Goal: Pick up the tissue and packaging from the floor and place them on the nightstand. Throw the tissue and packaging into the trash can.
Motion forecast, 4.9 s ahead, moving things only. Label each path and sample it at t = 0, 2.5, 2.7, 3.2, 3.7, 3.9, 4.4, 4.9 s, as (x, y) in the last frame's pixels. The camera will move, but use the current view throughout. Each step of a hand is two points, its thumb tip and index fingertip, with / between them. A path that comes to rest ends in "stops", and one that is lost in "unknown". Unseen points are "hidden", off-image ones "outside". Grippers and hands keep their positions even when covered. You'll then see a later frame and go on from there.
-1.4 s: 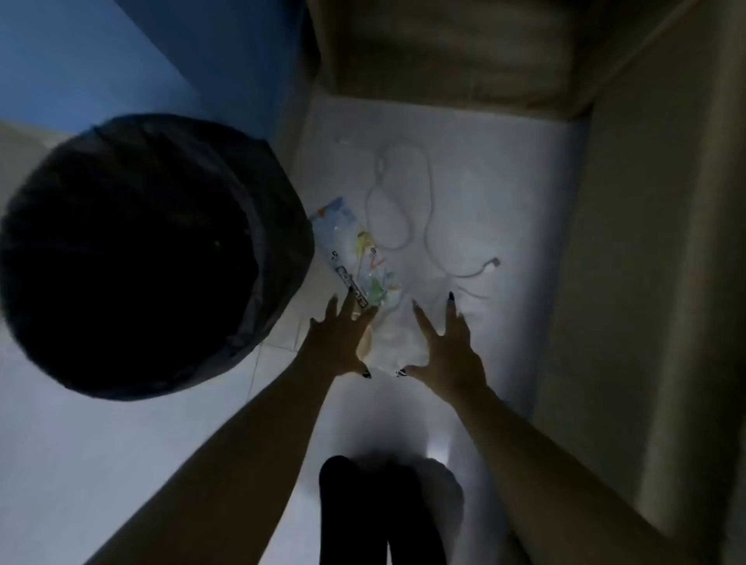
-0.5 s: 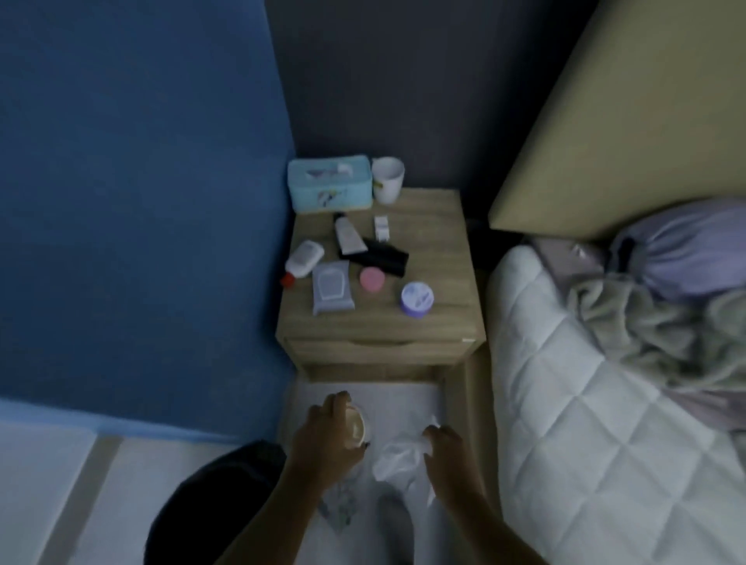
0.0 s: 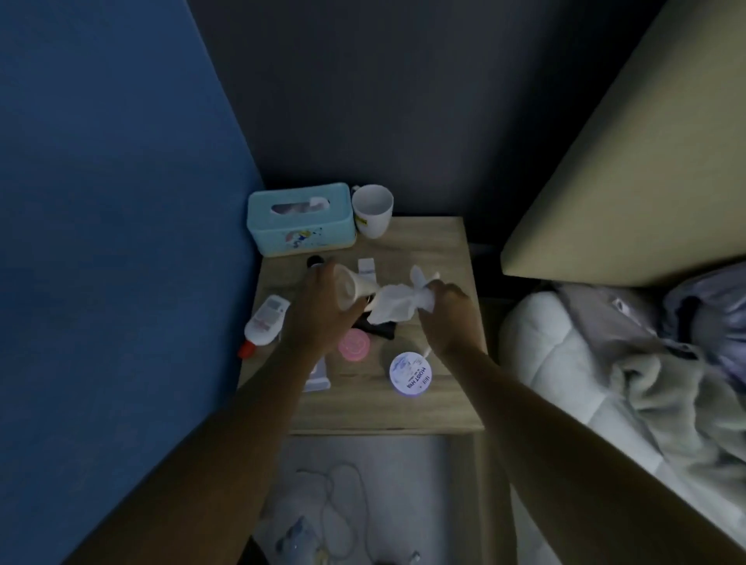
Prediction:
white paper cup: (351, 287) hidden hidden (372, 277) stops
crumpled white tissue: (400, 299) hidden hidden (432, 310) stops
colorful scissors packaging: (303, 548) (313, 561) (313, 557) (295, 475) (320, 288) (332, 296) (328, 303) (329, 301)
white charging cable: (346, 513) (361, 510) (371, 516) (403, 463) (405, 265) (395, 287) (380, 314) (368, 325)
left hand: (366, 299)/(337, 262) (313, 539)/(301, 545) (314, 531)/(300, 539) (292, 445)/(278, 430) (303, 277)/(297, 278) (313, 274)/(309, 291) (311, 284)/(300, 292) (286, 272)/(293, 282)
right hand: (427, 306)/(427, 293) (365, 532)/(368, 529) (378, 540)/(377, 536) (395, 492)/(394, 495) (405, 264)/(397, 260) (398, 264)/(395, 264) (376, 273)/(395, 266) (344, 247)/(351, 231)

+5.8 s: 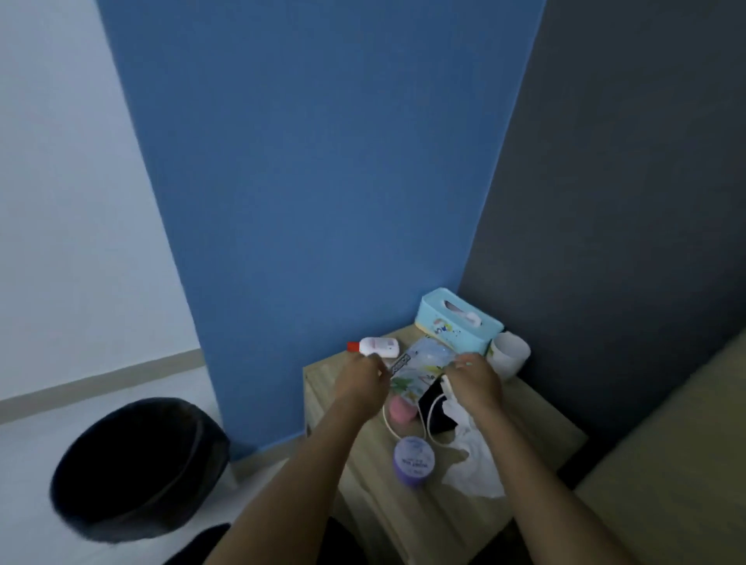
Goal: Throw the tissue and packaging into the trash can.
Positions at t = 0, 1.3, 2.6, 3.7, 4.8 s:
white paper cup: hidden (463, 384) (459, 314) (87, 455) (137, 482)
crumpled white tissue: (472, 454) (478, 452) (489, 384) (150, 446) (156, 478)
left hand: (385, 367)/(383, 371) (465, 376)/(457, 356) (474, 318)/(470, 314) (60, 453)/(65, 451) (112, 478)/(116, 474)
right hand: (449, 367)/(453, 362) (487, 461)/(483, 415) (508, 373)/(516, 367) (146, 430)/(149, 424) (155, 458)/(157, 444)

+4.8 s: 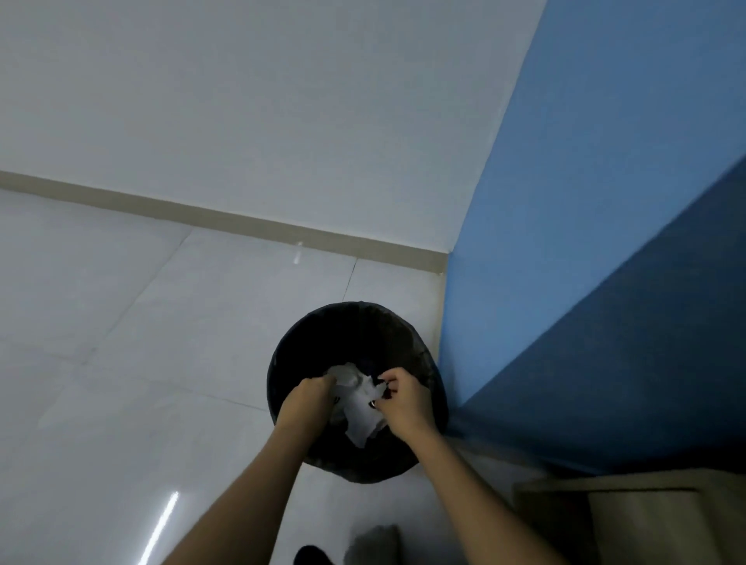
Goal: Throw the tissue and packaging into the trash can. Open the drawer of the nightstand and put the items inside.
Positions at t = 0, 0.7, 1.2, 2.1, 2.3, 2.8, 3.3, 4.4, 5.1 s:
colorful scissors packaging: outside outside outside hidden outside (494, 462) (373, 376) (353, 389) (353, 389)
left hand: (327, 395)/(331, 387) outside/(716, 511) outside outside (625, 478)/(592, 414) (330, 409)/(326, 371) (290, 372)/(275, 345) (311, 367)/(303, 340) outside
right hand: (373, 402)/(380, 381) outside outside unknown

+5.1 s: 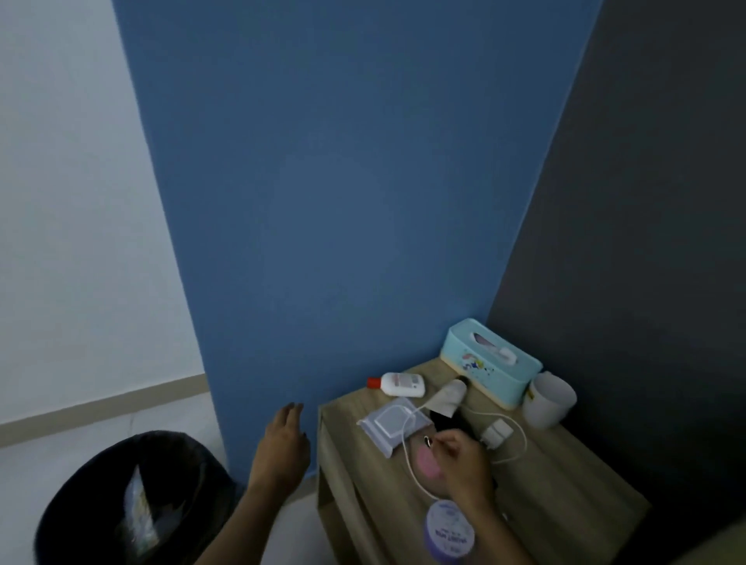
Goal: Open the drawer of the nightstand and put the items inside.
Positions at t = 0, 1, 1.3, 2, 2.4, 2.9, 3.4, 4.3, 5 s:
wooden nightstand drawer: (347, 507) (347, 507) (347, 507) (347, 507) (372, 560) outside outside outside outside
round purple jar: (450, 530) (450, 530) (450, 530) (450, 530) (450, 530) (450, 530) (450, 530) (473, 527) (353, 518)
left hand: (303, 432)/(297, 400) (340, 490)/(313, 452) (336, 495)/(310, 458) (376, 489)/(337, 443) (360, 496)/(326, 441) (292, 542)/(251, 471) (257, 558)/(218, 487) (255, 510)/(228, 478) (229, 500)/(221, 493)
right hand: (431, 447)/(429, 444) (374, 518)/(374, 506) (394, 503)/(392, 514) (407, 504)/(402, 478) (411, 502)/(404, 476) (408, 503)/(405, 476) (404, 505)/(403, 479) (460, 520)/(480, 488) (351, 524)/(374, 479)

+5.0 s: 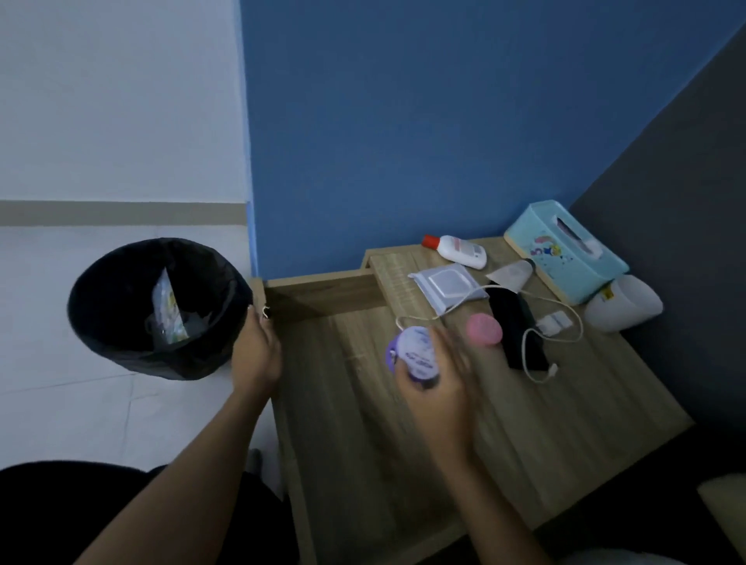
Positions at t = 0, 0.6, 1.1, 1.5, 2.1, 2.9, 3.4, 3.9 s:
round purple jar: (414, 354) (285, 332) stops
lavender wet wipes pack: (448, 288) (448, 288) (448, 288) (448, 288) (443, 281) (336, 302) (331, 341) (327, 335)
right hand: (402, 361)/(432, 327) (279, 324)/(291, 318) (278, 323)/(290, 308) (412, 260)/(440, 251) (414, 284)/(440, 270) (323, 329)/(326, 298) (319, 368)/(331, 332) (308, 357)/(323, 317)

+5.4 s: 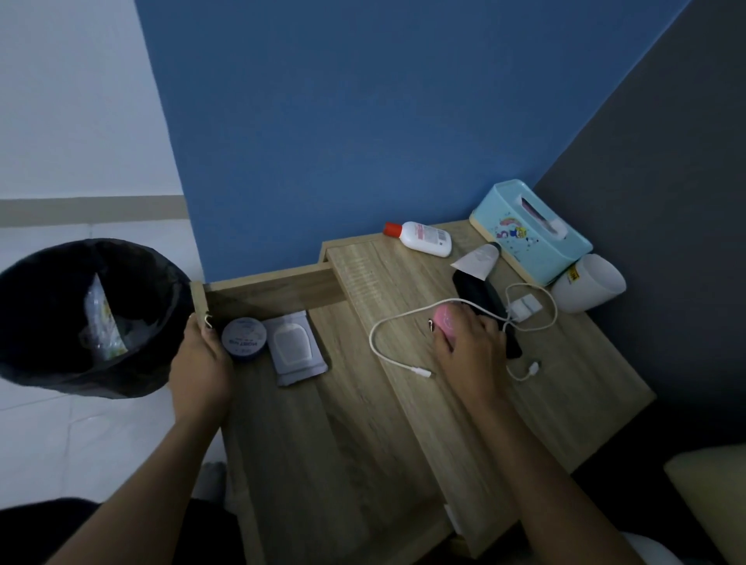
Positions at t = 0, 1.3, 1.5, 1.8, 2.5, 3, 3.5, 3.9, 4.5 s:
small round pink container: (445, 322) (252, 376) (251, 371) (250, 372) (249, 381) stops
black smartphone: (486, 309) (486, 309) (486, 309) (486, 309) (486, 309) (484, 301) (492, 286) (450, 248) (368, 277)
right hand: (439, 330)/(451, 313) (248, 388)/(253, 377) (243, 387)/(248, 376) (233, 388)/(238, 374) (398, 272)/(404, 268) (462, 303)/(496, 299) (478, 277)/(510, 269) (433, 237)/(474, 211) (351, 278)/(396, 235)

